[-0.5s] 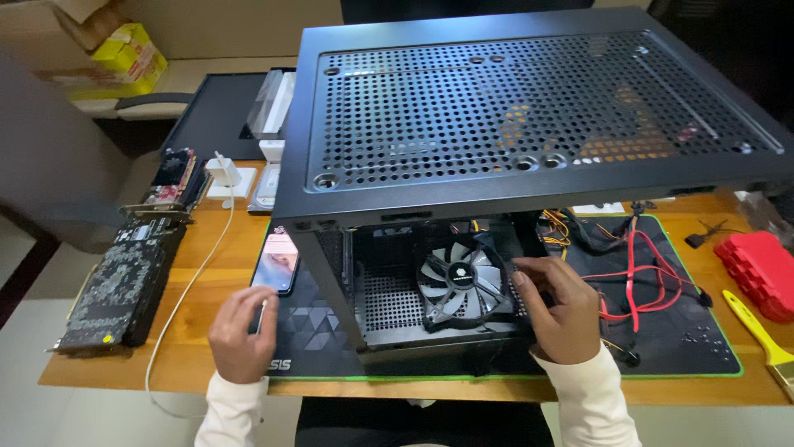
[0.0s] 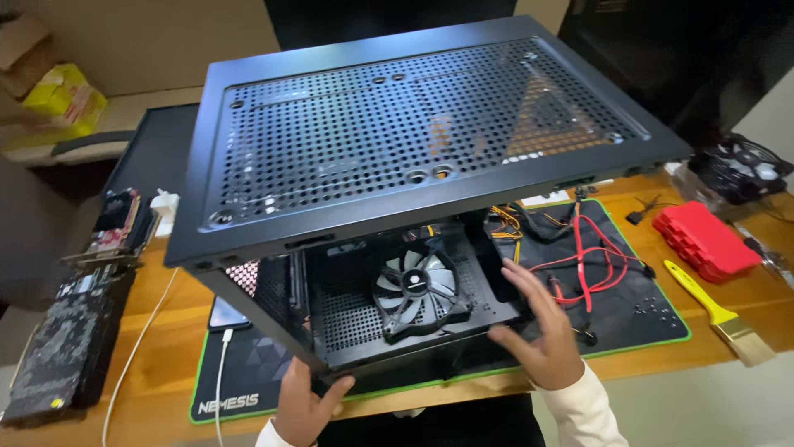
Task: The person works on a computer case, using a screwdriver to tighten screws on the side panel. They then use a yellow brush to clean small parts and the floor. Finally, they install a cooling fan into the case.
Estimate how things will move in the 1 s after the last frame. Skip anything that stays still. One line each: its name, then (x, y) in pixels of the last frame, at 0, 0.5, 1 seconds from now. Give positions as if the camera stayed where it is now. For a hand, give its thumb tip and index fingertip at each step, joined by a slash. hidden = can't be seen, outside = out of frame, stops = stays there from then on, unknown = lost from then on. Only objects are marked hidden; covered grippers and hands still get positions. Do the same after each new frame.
left hand: (349, 379)/(310, 326) (332, 357)/(306, 313) (361, 367)/(361, 355)
right hand: (496, 321)/(502, 276) (476, 337)/(509, 280) (454, 328)/(456, 295)

